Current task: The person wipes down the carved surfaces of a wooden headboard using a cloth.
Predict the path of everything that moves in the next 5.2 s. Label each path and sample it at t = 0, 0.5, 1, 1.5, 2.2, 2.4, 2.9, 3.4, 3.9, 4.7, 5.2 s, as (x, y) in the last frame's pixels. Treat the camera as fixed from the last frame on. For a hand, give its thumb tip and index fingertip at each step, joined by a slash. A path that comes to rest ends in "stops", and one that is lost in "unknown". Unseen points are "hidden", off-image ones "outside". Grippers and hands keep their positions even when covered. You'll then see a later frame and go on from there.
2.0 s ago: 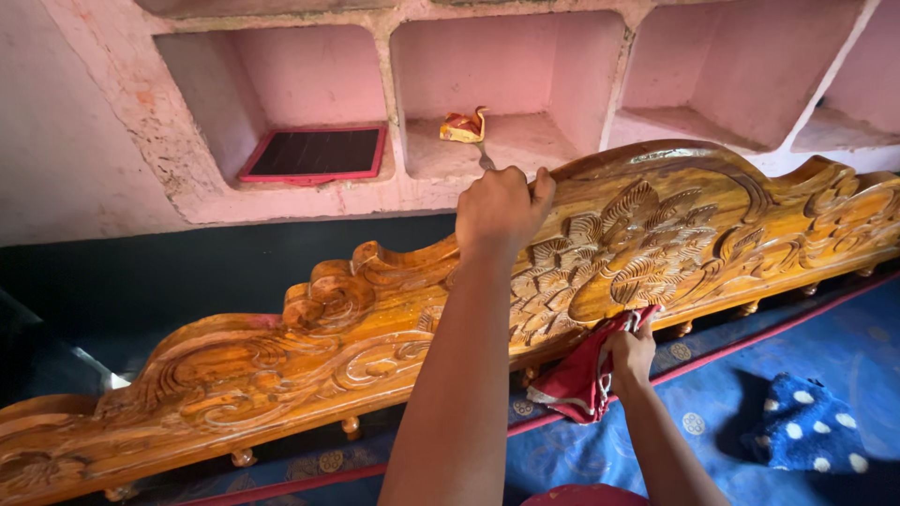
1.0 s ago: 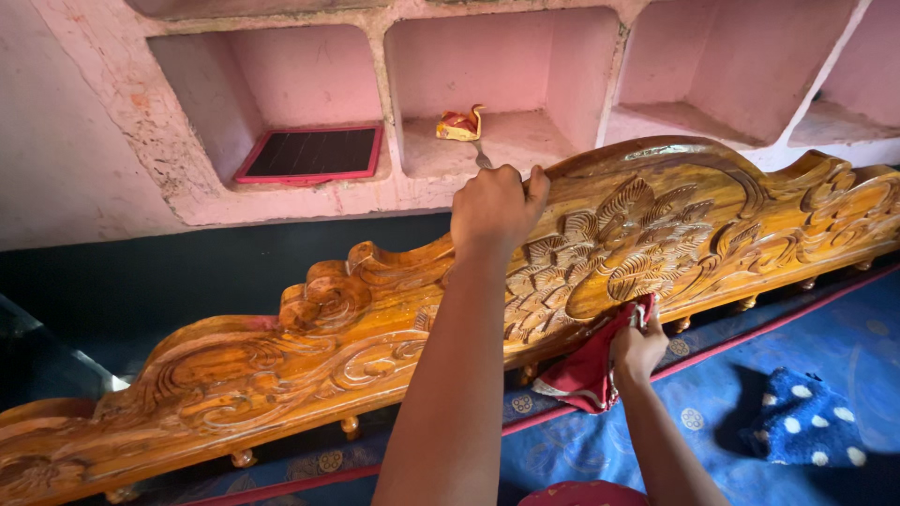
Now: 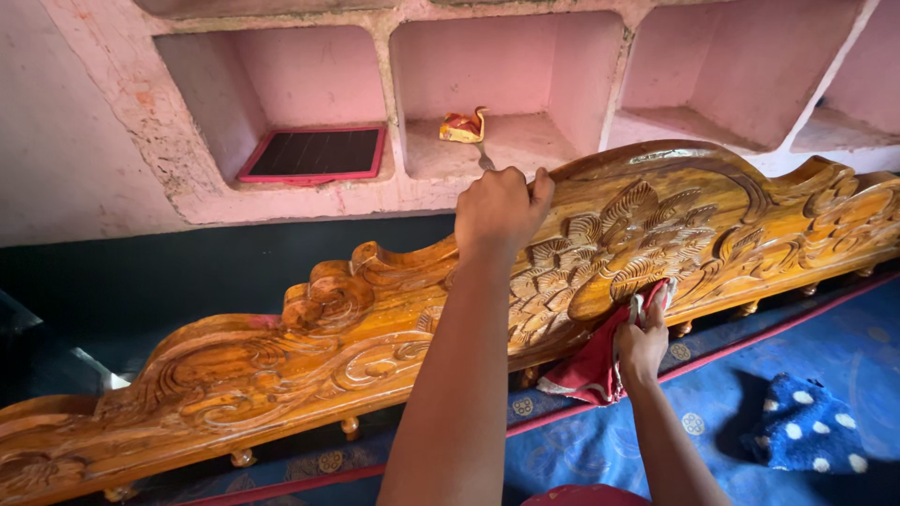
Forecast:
red cloth with white trim: (596, 358) (593, 360) (591, 363) (604, 352) (611, 356) (608, 355) (600, 364) (600, 364) (609, 359) (619, 350) (634, 339)
right hand: (628, 329)/(663, 290) (622, 328)/(664, 291) (623, 331)/(640, 316) (652, 317)/(657, 311) (639, 331)/(682, 287) (635, 330)/(684, 290) (624, 333)/(643, 312) (622, 337)/(647, 306) (635, 332)/(684, 292) (648, 317)/(667, 289) (658, 306)/(713, 254)

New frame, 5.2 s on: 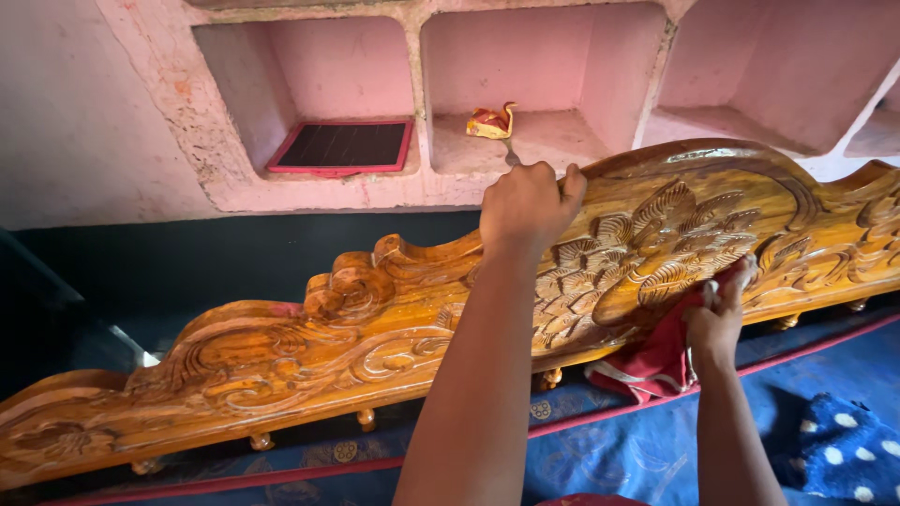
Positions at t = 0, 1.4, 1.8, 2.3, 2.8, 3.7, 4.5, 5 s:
red cloth with white trim: (661, 346) (690, 290) (676, 309) (690, 287) (708, 263) (699, 257) (644, 289) (627, 280)
right hand: (688, 313)/(753, 261) (702, 276)/(734, 241) (698, 292)/(756, 235) (705, 272)/(764, 201) (699, 281)/(732, 215) (688, 258)/(716, 191) (679, 223)/(739, 182) (684, 221)/(662, 188)

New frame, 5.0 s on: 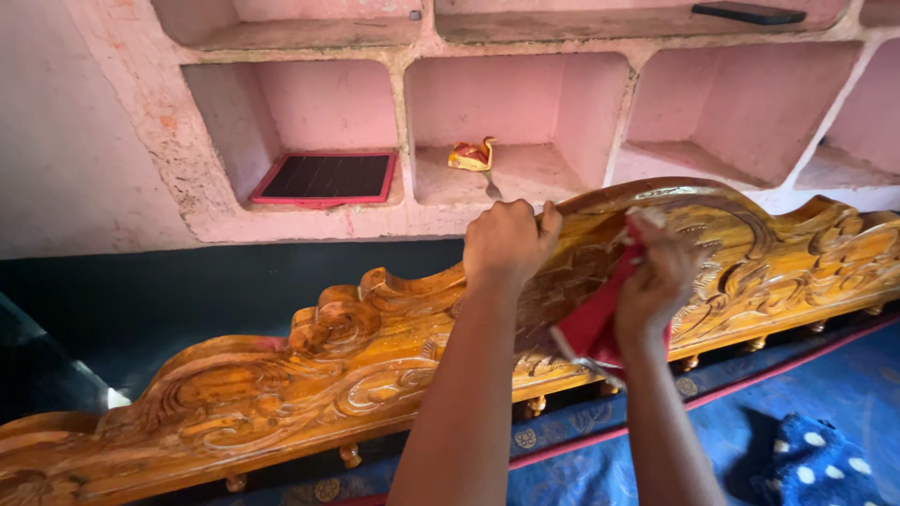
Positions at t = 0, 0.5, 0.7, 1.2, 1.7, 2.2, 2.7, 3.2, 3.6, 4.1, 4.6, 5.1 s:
red cloth with white trim: (605, 309) (638, 288) (602, 289) (690, 251) (633, 261) (720, 281) (741, 300) (606, 323) (652, 296) (642, 362) (758, 329) (685, 268)
left hand: (553, 205)/(521, 234) (552, 203)/(524, 231) (551, 207)/(524, 236) (550, 204)/(526, 232) (545, 207)/(525, 235) (545, 201)/(526, 231) (544, 201)/(527, 231) (546, 200)/(534, 190) (637, 317)/(602, 282) (665, 299)/(664, 291) (662, 167)/(647, 156) (669, 186)/(615, 207)
right hand: (654, 252)/(632, 223) (589, 249)/(587, 226) (669, 202)/(680, 198) (659, 174)/(654, 154) (619, 158)/(614, 146) (789, 202)/(775, 207) (703, 249)/(750, 227) (675, 291)/(680, 287) (668, 301)/(689, 271) (696, 332)/(724, 311) (741, 275)/(747, 262) (674, 266)/(710, 249)

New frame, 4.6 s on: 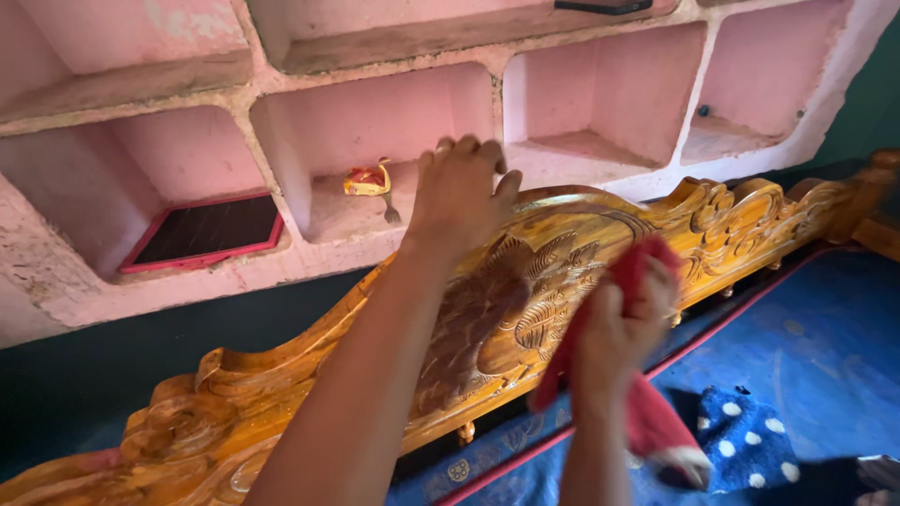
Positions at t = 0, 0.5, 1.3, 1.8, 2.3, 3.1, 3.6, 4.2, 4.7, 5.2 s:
red cloth with white trim: (630, 337) (569, 274) (585, 309) (611, 313) (582, 314) (584, 322) (597, 332) (604, 335) (570, 375) (568, 373)
left hand: (509, 182)/(496, 171) (525, 198)/(487, 223) (526, 200)/(486, 220) stops
right hand: (607, 282)/(611, 268) (557, 275)/(589, 251) (569, 322)/(612, 292) (586, 318)/(615, 293) (549, 329)/(594, 284) (577, 322)/(631, 279) (570, 343)/(611, 307) (573, 347)/(616, 317) (578, 349)/(619, 315) (566, 355)/(609, 337)

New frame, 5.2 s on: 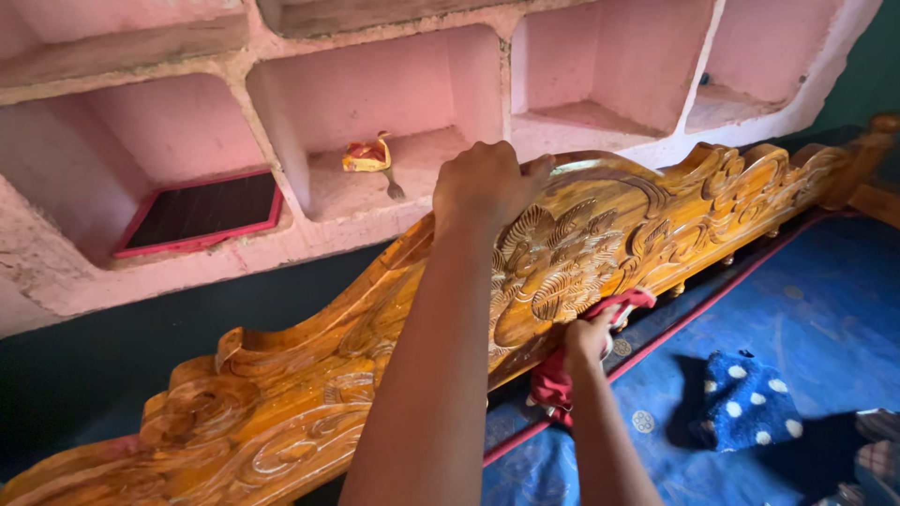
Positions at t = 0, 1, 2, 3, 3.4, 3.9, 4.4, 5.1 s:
red cloth with white trim: (577, 344) (578, 337) (626, 300) (543, 264) (637, 235) (663, 224) (654, 259) (643, 265)
left hand: (549, 165)/(503, 183) (549, 161)/(503, 177) (547, 159)/(505, 174) (512, 141)/(466, 130) (500, 161)/(485, 169) (511, 159)/(501, 171) (512, 156)/(501, 168) (517, 155)/(502, 168)
right hand: (575, 327)/(616, 307) (597, 294)/(631, 271) (625, 263)/(643, 261) (521, 143)/(522, 138) (656, 148)/(653, 149) (677, 166)/(689, 144) (709, 194)/(701, 200) (630, 241)/(651, 252)

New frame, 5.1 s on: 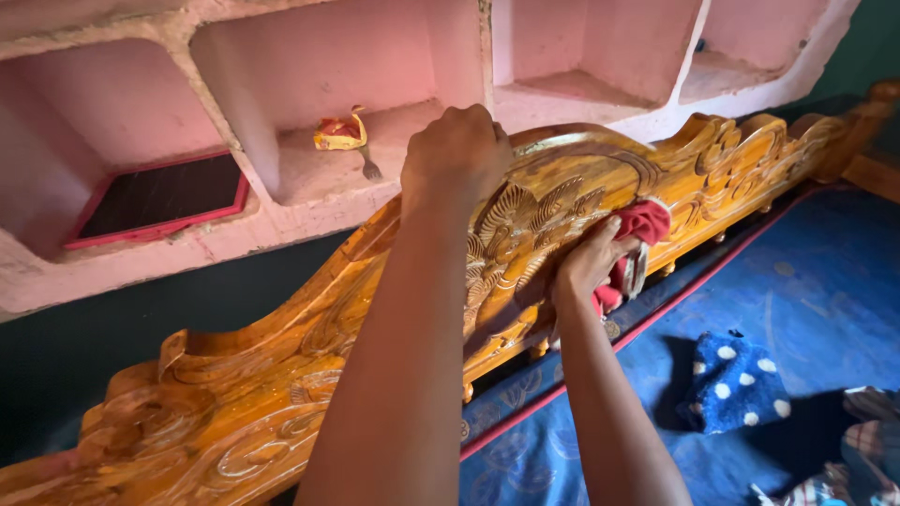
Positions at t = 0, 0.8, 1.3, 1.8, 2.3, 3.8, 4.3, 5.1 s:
red cloth with white trim: (630, 246) (549, 210) (524, 350) (582, 261) (513, 374) (490, 384) (493, 380) (499, 372)
right hand: (617, 221)/(638, 232) (517, 226)/(511, 232) (567, 319)/(554, 321) (546, 243)/(571, 240) (576, 317)/(553, 307) (554, 323)/(520, 305) (540, 355)/(512, 327) (447, 373)/(439, 379)

